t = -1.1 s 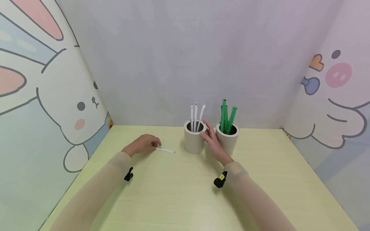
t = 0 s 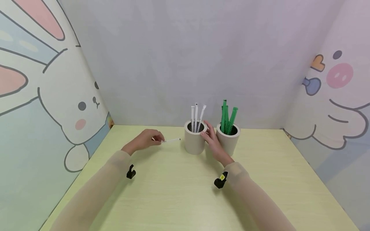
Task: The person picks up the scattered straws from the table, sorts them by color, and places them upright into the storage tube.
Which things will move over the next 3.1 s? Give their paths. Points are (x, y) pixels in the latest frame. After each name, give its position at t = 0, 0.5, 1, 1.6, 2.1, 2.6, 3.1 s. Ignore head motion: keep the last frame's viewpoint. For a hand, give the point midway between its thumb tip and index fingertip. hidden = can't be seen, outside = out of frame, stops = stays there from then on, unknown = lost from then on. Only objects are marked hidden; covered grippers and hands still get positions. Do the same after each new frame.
white paper-wrapped straw: (164, 141) (168, 126) (173, 107) (186, 94) (189, 103) (190, 110) (198, 123)
left hand: (161, 144) (167, 127) (172, 107) (186, 93) (188, 100) (190, 108) (187, 112)

